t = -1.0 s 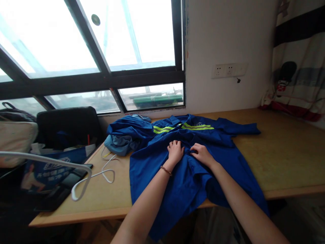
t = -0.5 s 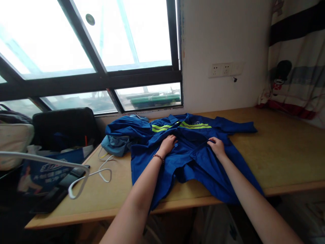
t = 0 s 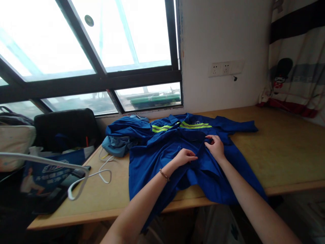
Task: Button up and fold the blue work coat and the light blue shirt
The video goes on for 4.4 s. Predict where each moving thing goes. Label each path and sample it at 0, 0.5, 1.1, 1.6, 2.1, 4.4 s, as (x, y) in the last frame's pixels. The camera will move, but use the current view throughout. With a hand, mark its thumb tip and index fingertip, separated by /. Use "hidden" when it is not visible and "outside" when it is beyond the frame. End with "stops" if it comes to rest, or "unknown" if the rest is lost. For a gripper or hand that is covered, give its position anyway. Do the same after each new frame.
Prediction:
blue work coat with reflective stripes: (189, 156) (187, 156) (186, 157) (187, 157) (188, 158) (150, 145)
left hand: (197, 157)/(196, 158) (191, 155)/(190, 155) (191, 153)/(190, 153) (190, 156)/(192, 153) (194, 167)/(195, 162) (160, 136)/(157, 130)
right hand: (207, 142)/(206, 137) (192, 160)/(191, 157) (190, 157)/(191, 160) (195, 163)/(191, 160) (193, 164)/(192, 162) (221, 144)/(219, 146)

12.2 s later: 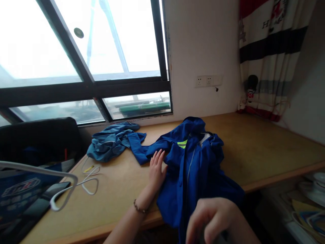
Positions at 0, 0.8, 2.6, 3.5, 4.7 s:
blue work coat with reflective stripes: (192, 169) (176, 168) (190, 179) (185, 186) (181, 179)
left hand: (165, 165)/(166, 154) (147, 180)/(149, 180) (169, 146)/(166, 143) (159, 153)/(156, 154) (157, 146)/(153, 144)
right hand: (197, 214)/(187, 218) (215, 169)/(217, 159) (227, 170)/(220, 163) (201, 134)/(200, 136) (189, 142)/(190, 139)

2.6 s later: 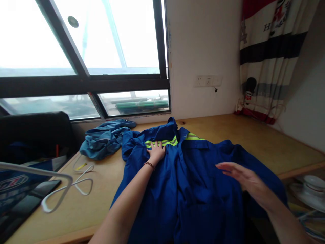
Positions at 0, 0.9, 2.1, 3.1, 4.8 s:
blue work coat with reflective stripes: (185, 180) (181, 186) (176, 179) (178, 179) (179, 177)
left hand: (165, 145)/(162, 142) (156, 153)/(152, 154) (153, 145)/(149, 143) (169, 144)/(167, 139) (170, 147)/(169, 147)
right hand: (223, 172)/(216, 164) (198, 135)/(197, 136) (186, 142)/(187, 139) (183, 163)/(181, 164) (180, 144)/(175, 143)

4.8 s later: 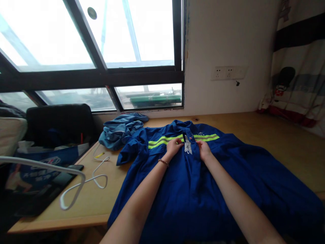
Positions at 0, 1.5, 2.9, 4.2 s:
blue work coat with reflective stripes: (192, 178) (187, 177) (186, 176) (184, 176)
left hand: (183, 144)/(181, 144) (181, 142)/(180, 142) (182, 142)/(179, 144) (180, 144)/(175, 135)
right hand: (194, 142)/(188, 140) (186, 144)/(183, 143) (185, 146)/(182, 141) (181, 156)/(181, 145)

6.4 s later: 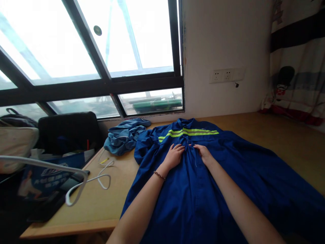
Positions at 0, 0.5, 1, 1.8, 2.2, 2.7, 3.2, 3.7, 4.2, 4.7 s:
left hand: (182, 153)/(187, 149) (187, 153)/(185, 151) (185, 148)/(183, 147) (185, 146)/(185, 149) (186, 149)/(184, 150) (185, 150)/(181, 146) (185, 151)/(181, 146) (186, 149)/(185, 142) (185, 149)/(184, 140) (186, 146)/(187, 136)
right hand: (194, 147)/(190, 146) (192, 148)/(189, 145) (193, 146)/(189, 144) (187, 149)/(187, 149) (187, 152)/(187, 149) (185, 152)/(187, 147) (186, 154)/(184, 147) (188, 163)/(188, 159) (205, 175)/(194, 164) (200, 149)/(199, 149)

